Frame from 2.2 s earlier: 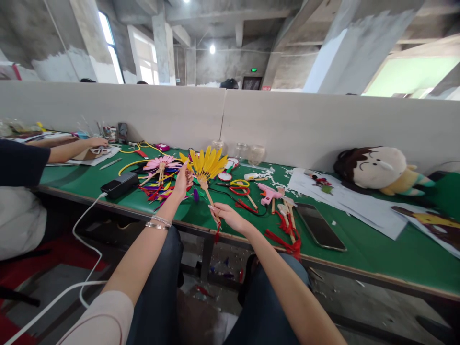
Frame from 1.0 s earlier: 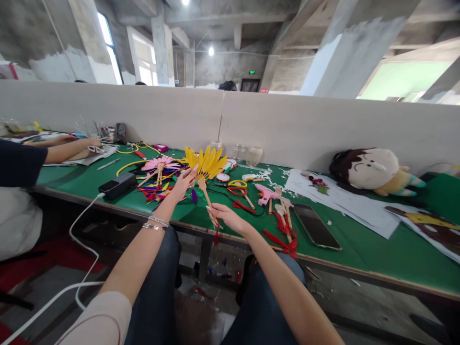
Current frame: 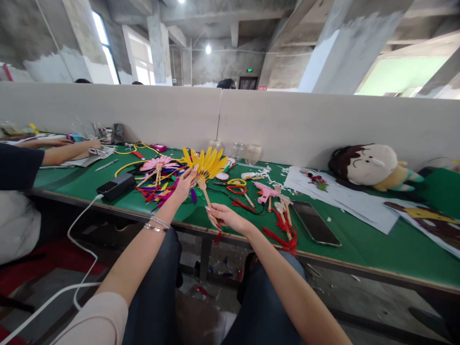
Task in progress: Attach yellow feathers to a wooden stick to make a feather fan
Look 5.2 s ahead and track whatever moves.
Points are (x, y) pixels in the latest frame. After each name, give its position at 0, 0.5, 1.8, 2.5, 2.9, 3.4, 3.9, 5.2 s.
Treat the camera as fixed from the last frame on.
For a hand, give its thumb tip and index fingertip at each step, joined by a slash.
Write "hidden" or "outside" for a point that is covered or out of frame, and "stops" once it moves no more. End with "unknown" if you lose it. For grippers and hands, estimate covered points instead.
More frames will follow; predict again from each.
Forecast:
yellow feather fan with wooden handle: (203, 173) (204, 174) (204, 172) (204, 172) (205, 170) (207, 170) (212, 167) (232, 159)
single yellow feather: (188, 158) (189, 159) (189, 158) (181, 162) (180, 162) (171, 169) (197, 173) hidden
left hand: (198, 169)/(192, 177) (200, 169)/(194, 178) (199, 170)/(203, 172) (195, 167)/(197, 172) (192, 167)/(191, 175) (185, 166)/(183, 177) (208, 183)/(204, 192) (222, 203)/(217, 203)
right hand: (206, 209)/(213, 216) (207, 209)/(214, 216) (211, 206)/(214, 214) (210, 206)/(213, 214) (211, 206)/(214, 214) (212, 205)/(216, 214) (213, 201)/(216, 210) (228, 193)/(227, 199)

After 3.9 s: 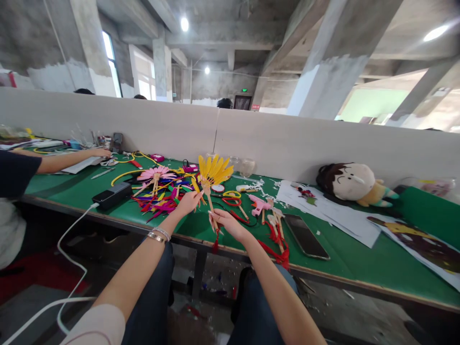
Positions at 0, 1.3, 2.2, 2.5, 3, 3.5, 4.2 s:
yellow feather fan with wooden handle: (209, 179) (228, 173) (228, 173) (242, 169) (275, 176) (243, 172) (217, 182)
single yellow feather: (195, 185) hidden (204, 209) stops
left hand: (205, 194)/(200, 203) (217, 214)/(212, 214) (227, 249)/(219, 247) (219, 276)/(235, 277) (221, 216)/(233, 205) (211, 210)/(227, 200) (223, 202)/(228, 204)
right hand: (210, 212)/(212, 221) (223, 204)/(223, 210) (223, 205)/(223, 211) (235, 199)/(233, 204) (252, 193)/(251, 199) (234, 198)/(231, 202) (217, 216)/(217, 225)

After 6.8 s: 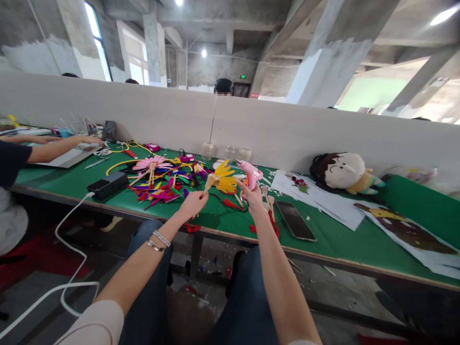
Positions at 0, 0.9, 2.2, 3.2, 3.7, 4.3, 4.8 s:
pink hot glue gun: (251, 172) (227, 183) (229, 182) stops
right hand: (238, 182)/(245, 185) (229, 190)/(235, 182) (231, 190)/(237, 180) (233, 191)/(237, 182) stops

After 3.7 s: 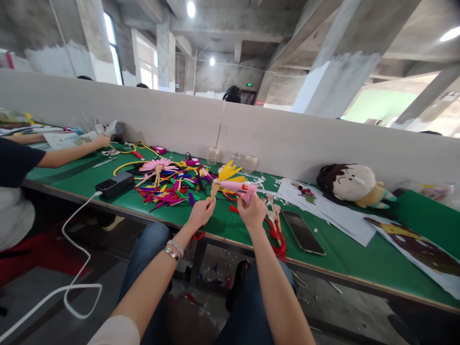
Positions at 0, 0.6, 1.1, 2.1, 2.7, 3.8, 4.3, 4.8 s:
yellow feather fan with wooden handle: (223, 176) (223, 176) (224, 176) (222, 177) (220, 177) (196, 174) (201, 175) (209, 172)
pink hot glue gun: (241, 189) (238, 190) (240, 189) (239, 190) (236, 189) (253, 198) (256, 200) (256, 200)
left hand: (215, 200)/(211, 210) (215, 200)/(211, 210) (216, 200)/(212, 211) (215, 199)/(211, 211) (213, 199)/(211, 209) (205, 192)/(207, 205) (208, 194)/(208, 206) (216, 198)/(215, 205)
right hand: (242, 197)/(247, 189) (241, 197)/(244, 190) (242, 196)/(246, 190) (241, 197)/(244, 189) (239, 197)/(243, 190) (258, 198)/(264, 194) (213, 218)/(210, 208) (212, 211)/(215, 217)

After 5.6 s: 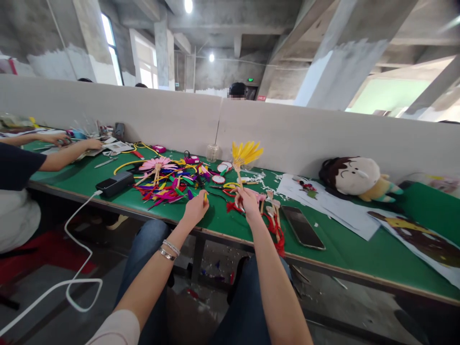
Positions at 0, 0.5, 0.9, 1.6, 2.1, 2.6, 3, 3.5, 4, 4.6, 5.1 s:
yellow feather fan with wooden handle: (241, 160) (243, 165) (228, 155) (200, 166) (196, 170) stops
single yellow feather: (206, 197) (214, 179) (186, 178) (163, 172) (165, 173) (165, 172) (165, 172) (165, 172) (165, 172) (174, 170) (175, 169)
left hand: (207, 201)/(208, 194) (213, 184)/(211, 179) (193, 174)/(197, 173) (173, 163)/(175, 177) (178, 167)/(177, 181) (179, 167)/(179, 181) (178, 167)/(179, 180) (178, 168)/(179, 179) (178, 167)/(179, 177) (189, 173)/(187, 183) (190, 174)/(188, 181)
right hand: (237, 185)/(234, 191) (239, 182)/(237, 194) (230, 187)/(229, 194) (220, 199)/(223, 207) (218, 201)/(222, 210) (217, 202)/(221, 211) (217, 202)/(222, 211) (216, 204)/(220, 213) (216, 205)/(222, 213) (219, 201)/(223, 210) (217, 205)/(220, 211)

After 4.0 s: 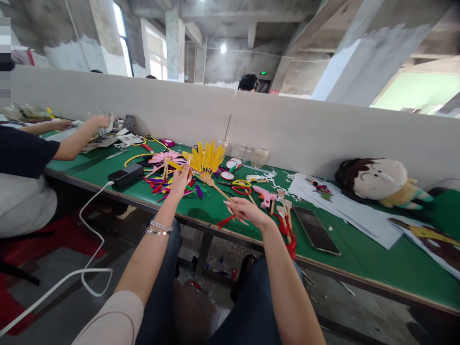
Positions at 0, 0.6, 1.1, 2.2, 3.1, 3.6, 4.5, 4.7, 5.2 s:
single yellow feather: (176, 166) (184, 164) (186, 163) stops
left hand: (189, 162)/(189, 172) (200, 168)/(198, 178) (201, 169)/(198, 176) (203, 171)/(204, 171) (207, 169)/(204, 175) unknown

